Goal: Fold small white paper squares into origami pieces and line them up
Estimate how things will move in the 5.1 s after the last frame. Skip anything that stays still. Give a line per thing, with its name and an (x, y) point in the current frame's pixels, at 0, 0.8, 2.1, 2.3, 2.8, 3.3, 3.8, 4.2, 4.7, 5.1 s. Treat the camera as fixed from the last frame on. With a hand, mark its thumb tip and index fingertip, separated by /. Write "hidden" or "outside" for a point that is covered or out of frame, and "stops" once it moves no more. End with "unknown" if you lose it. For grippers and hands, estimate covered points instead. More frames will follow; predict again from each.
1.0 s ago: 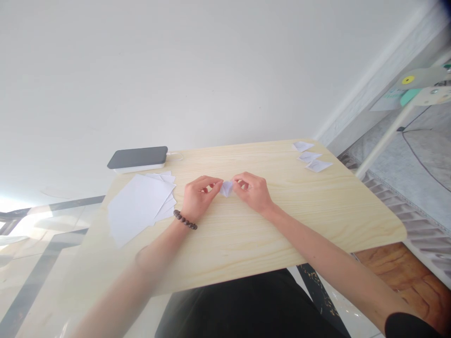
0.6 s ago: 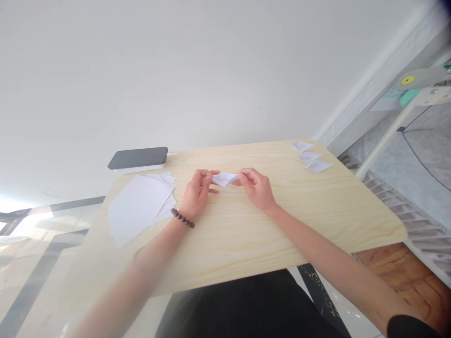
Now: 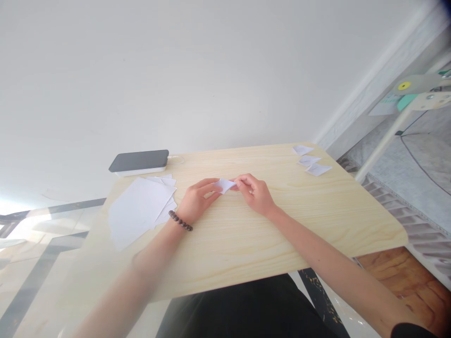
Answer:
white origami paper boat: (225, 186) (225, 187) (226, 191) (226, 191) (224, 192) (225, 191) (225, 189) (225, 193) stops
right hand: (239, 184)/(235, 184) (234, 187)/(232, 188) (232, 194)/(227, 193) (232, 195)/(227, 194) (230, 196)/(226, 194) (235, 191)/(232, 191) (235, 191)/(232, 189) (231, 195)/(229, 193) stops

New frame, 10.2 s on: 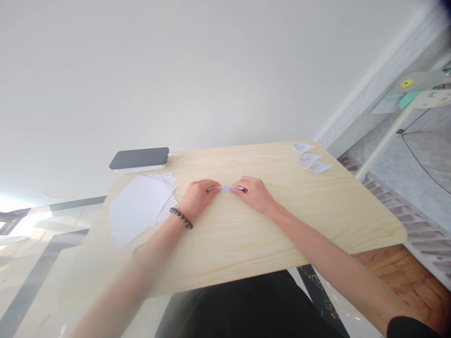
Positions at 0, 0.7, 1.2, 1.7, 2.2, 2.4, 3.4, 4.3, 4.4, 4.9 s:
left hand: (219, 189)/(221, 190) (213, 187)/(214, 186) (215, 187)/(217, 182) (220, 190)/(223, 191) (218, 190)/(220, 189) (216, 191)/(220, 191) (221, 194)/(223, 193) (228, 198)/(225, 194) stops
right hand: (232, 189)/(232, 191) (235, 190)/(232, 190) (237, 187)/(232, 187) (232, 192)/(230, 192) (235, 189)/(229, 187) (235, 192)/(229, 190) (235, 192)/(231, 188) (231, 198)/(229, 194) stops

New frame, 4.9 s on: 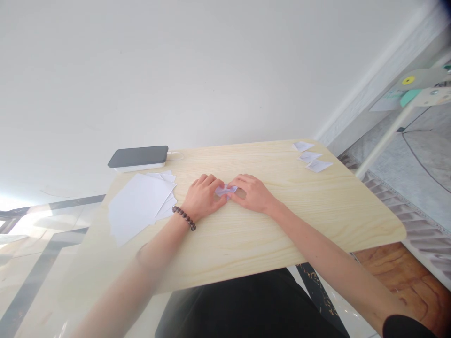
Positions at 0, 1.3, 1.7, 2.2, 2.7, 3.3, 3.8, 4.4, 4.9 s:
left hand: (226, 196)/(224, 190) (214, 189)/(219, 185) (216, 190)/(220, 185) (222, 196)/(223, 188) (224, 198)/(223, 192) (225, 202)/(225, 194) (225, 200)/(225, 192) (224, 198)/(224, 191) (218, 188)/(218, 178)
right hand: (231, 195)/(229, 190) (236, 187)/(230, 187) (235, 188)/(230, 186) (230, 195)/(227, 190) (230, 195)/(226, 191) (228, 201)/(226, 194) (230, 198)/(226, 192) (229, 195)/(227, 189) (237, 183)/(234, 179)

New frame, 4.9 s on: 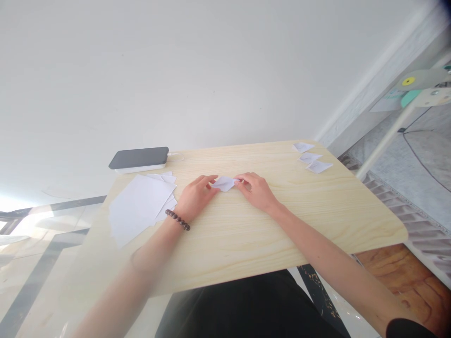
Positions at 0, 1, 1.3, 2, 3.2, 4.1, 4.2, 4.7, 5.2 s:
white origami paper boat: (225, 183) (225, 185) (226, 185) (237, 176) (323, 174) (328, 180) stops
white paper sheet: (147, 200) (147, 200) (147, 200) (147, 200) (147, 200) (147, 200) (143, 196) (147, 195) (209, 177)
left hand: (218, 190)/(218, 180) (212, 185)/(214, 186) (214, 185)/(215, 187) (223, 192)/(224, 181) (240, 192)/(241, 181) (178, 195)/(169, 186) (173, 194)/(167, 191) (159, 182)/(158, 191) (218, 192)/(223, 192)
right hand: (237, 184)/(234, 180) (237, 182)/(232, 180) (239, 180)/(235, 183) (251, 172)/(248, 173) (315, 177)/(311, 173) (231, 181)/(225, 178) (231, 181)/(225, 178) (232, 181)/(225, 179) (234, 176)/(229, 181)

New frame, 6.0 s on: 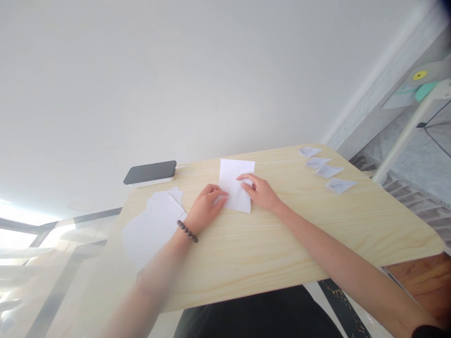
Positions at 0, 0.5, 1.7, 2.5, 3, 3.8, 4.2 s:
white paper sheet: (236, 185) (231, 193) (230, 202) stops
left hand: (226, 200)/(229, 195) (224, 195)/(223, 191) stops
right hand: (245, 185)/(238, 180) (240, 189)/(238, 171) (237, 191)/(235, 192) stops

